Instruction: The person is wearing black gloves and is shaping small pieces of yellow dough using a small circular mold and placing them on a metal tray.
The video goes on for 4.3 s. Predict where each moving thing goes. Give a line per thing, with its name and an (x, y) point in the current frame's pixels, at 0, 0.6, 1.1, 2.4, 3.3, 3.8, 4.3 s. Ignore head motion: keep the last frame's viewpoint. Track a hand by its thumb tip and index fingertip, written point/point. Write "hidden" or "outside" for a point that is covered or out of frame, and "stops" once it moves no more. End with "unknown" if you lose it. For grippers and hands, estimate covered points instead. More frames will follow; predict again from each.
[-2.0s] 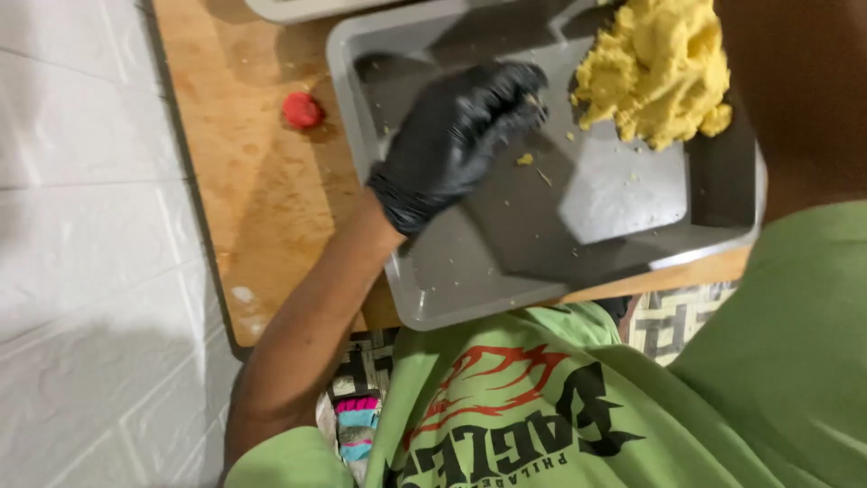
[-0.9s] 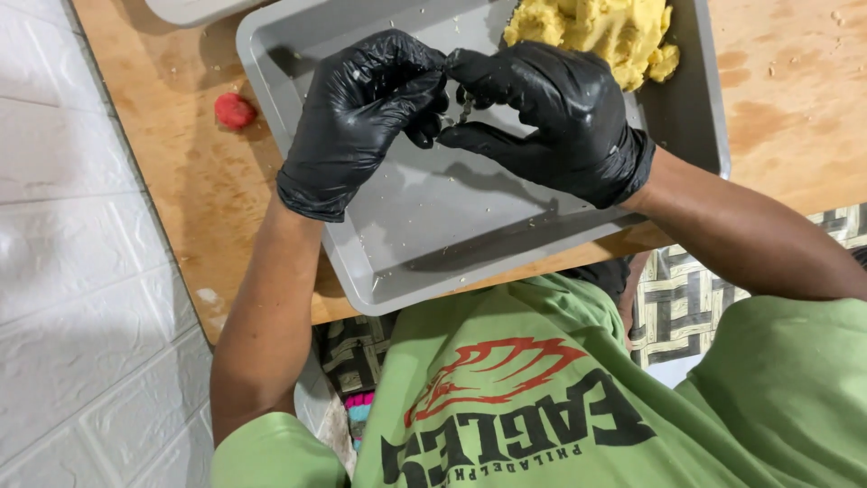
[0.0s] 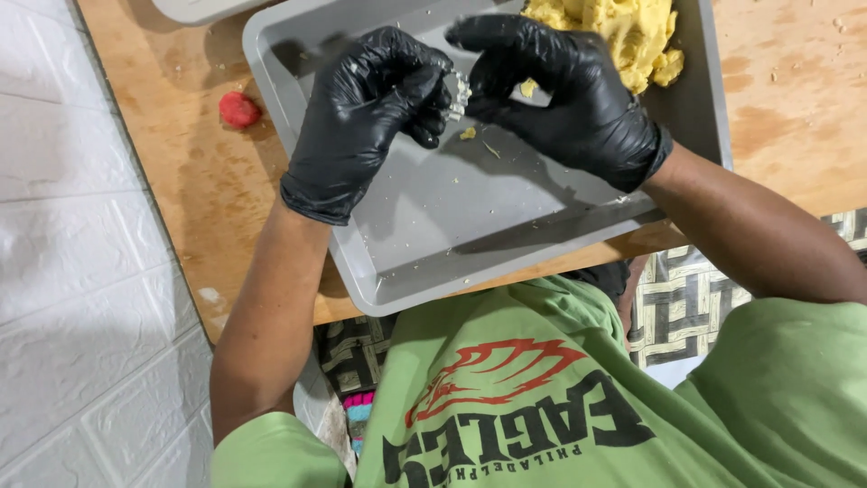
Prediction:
small circular metal mold: (454, 92) (436, 76) (431, 63) (467, 131) stops
small piece of yellow dough: hidden hidden hidden hidden hidden (525, 111) (526, 129)
left hand: (441, 71)/(438, 81) (422, 57)/(427, 70) (412, 44)/(406, 44) (457, 113)/(464, 121) (469, 140)/(476, 116) (466, 144)/(471, 114) (461, 142)/(465, 114)
right hand: (463, 105)/(460, 44) (462, 110)/(465, 79) (458, 145)/(453, 116) (570, 69)/(541, 42) (539, 92)/(524, 68) (530, 124)/(522, 93) (533, 133)/(522, 104)

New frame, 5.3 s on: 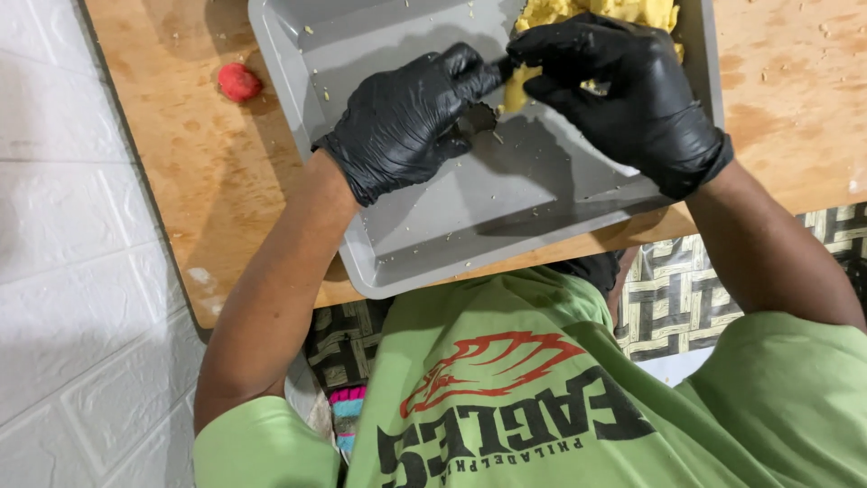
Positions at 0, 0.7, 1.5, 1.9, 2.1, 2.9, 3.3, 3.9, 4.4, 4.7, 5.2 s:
small circular metal mold: (477, 119) (470, 133) (475, 133) stops
small piece of yellow dough: (516, 89) (491, 122) (526, 119) (493, 123) (483, 133) stops
left hand: (469, 140)/(509, 68) (477, 148)/(467, 106) (467, 140)/(468, 122) (469, 147)/(480, 109) (468, 147)/(476, 118) (471, 139)/(477, 129) (475, 148)/(467, 120) (478, 156)/(465, 130) (481, 139)/(468, 124) (478, 138)/(470, 130) (481, 135)/(478, 124)
right hand: (527, 78)/(518, 50) (517, 105)/(477, 99) (532, 123)/(522, 99) (495, 132)/(487, 101) (482, 143)/(476, 115) (498, 136)/(487, 121) (508, 131)/(508, 100) (529, 114)/(524, 85) (522, 118)/(516, 107) (516, 148)/(503, 122) (508, 164)/(499, 118)

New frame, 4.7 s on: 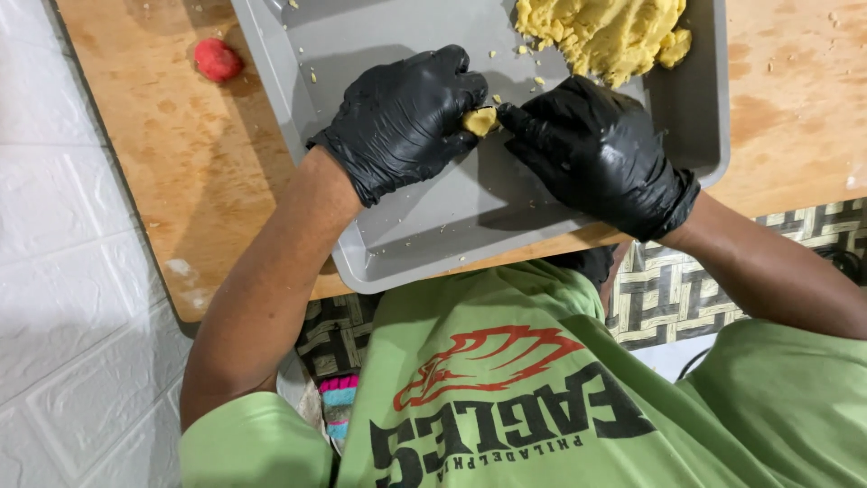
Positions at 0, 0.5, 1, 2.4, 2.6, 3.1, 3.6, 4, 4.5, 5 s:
left hand: (475, 124)/(468, 114) (479, 120)/(475, 109) (480, 123)/(478, 107) (471, 123)/(471, 115) (471, 126)/(475, 111) (463, 134)/(469, 87) (455, 137)/(476, 79) (459, 126)/(470, 89) (458, 126)/(463, 85) (455, 125)/(457, 90)
right hand: (515, 135)/(503, 107) (507, 152)/(499, 102) (510, 130)/(473, 106) (501, 150)/(497, 121) (512, 144)/(489, 117) (496, 133)/(471, 105) (482, 127)/(477, 93) (488, 127)/(476, 111) (497, 127)/(476, 111) (495, 137)/(469, 107)

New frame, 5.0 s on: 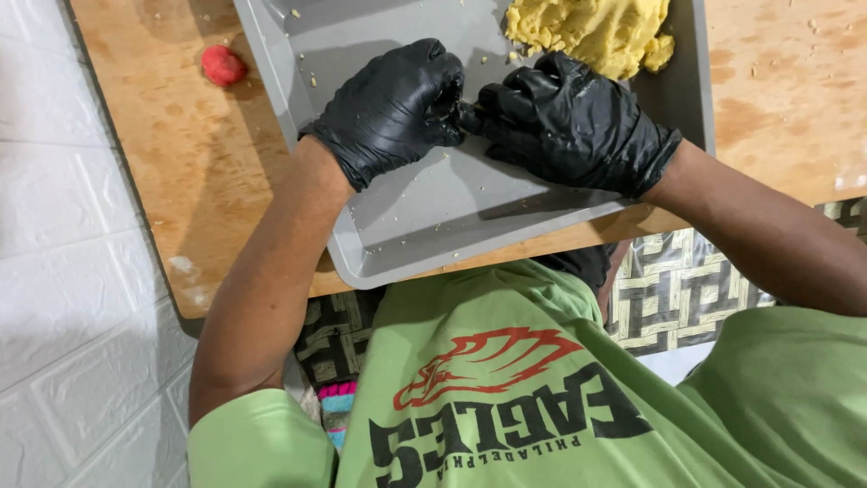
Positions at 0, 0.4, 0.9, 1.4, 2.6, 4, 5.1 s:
left hand: (452, 131)/(453, 96) (458, 127)/(454, 93) (450, 130)/(464, 91) (465, 127)/(469, 24) (452, 126)/(454, 93) (465, 127)/(450, 105) (448, 120)/(459, 90)
right hand: (489, 140)/(464, 112) (484, 142)/(463, 95) (479, 125)/(459, 81) (471, 86)/(465, 81) (487, 145)/(470, 100) (509, 138)/(496, 97) (483, 145)/(487, 75)

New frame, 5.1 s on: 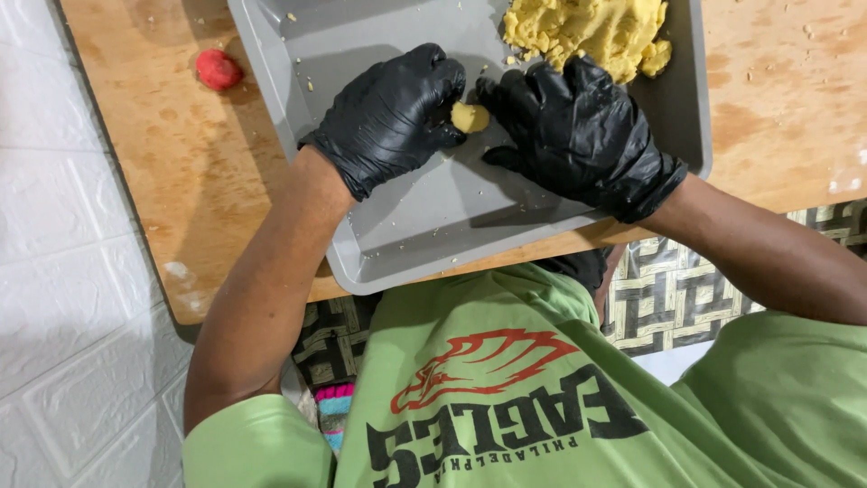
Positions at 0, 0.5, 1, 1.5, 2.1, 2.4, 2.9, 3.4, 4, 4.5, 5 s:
left hand: (446, 122)/(457, 92) (453, 129)/(459, 94) (458, 129)/(445, 96) (446, 121)/(444, 98) (450, 122)/(470, 67) (461, 124)/(472, 70) (443, 121)/(471, 77) (452, 117)/(469, 97) (451, 114)/(459, 79) (454, 123)/(479, 86) (453, 117)/(458, 92)
right hand: (482, 147)/(485, 78) (482, 147)/(458, 94) (484, 152)/(459, 103) (477, 152)/(455, 101) (477, 127)/(457, 76) (471, 142)/(467, 80) (478, 132)/(458, 87) (492, 155)/(465, 103) (478, 136)/(463, 72) (485, 128)/(489, 83) (477, 120)/(498, 105)

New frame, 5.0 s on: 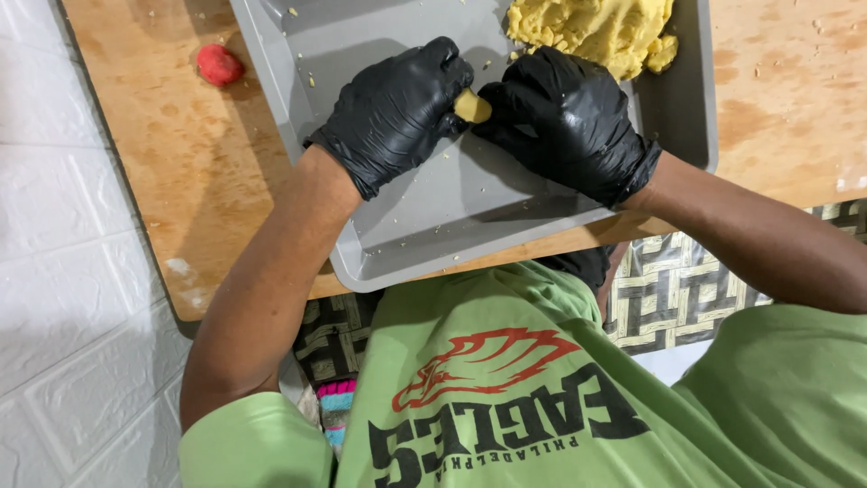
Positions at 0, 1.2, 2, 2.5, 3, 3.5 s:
small circular metal mold: (471, 107) (476, 108) (476, 104) (480, 87) (431, 30) (440, 46)
left hand: (454, 113)/(458, 88) (449, 101)/(465, 64) (446, 107)/(471, 63) (460, 90)/(468, 48) (414, 7)/outside (425, 30)/outside
right hand: (478, 116)/(498, 101) (477, 118)/(486, 94) (474, 119)/(487, 88) (475, 105)/(493, 67) (480, 76)/(487, 40) (469, 116)/(481, 80)

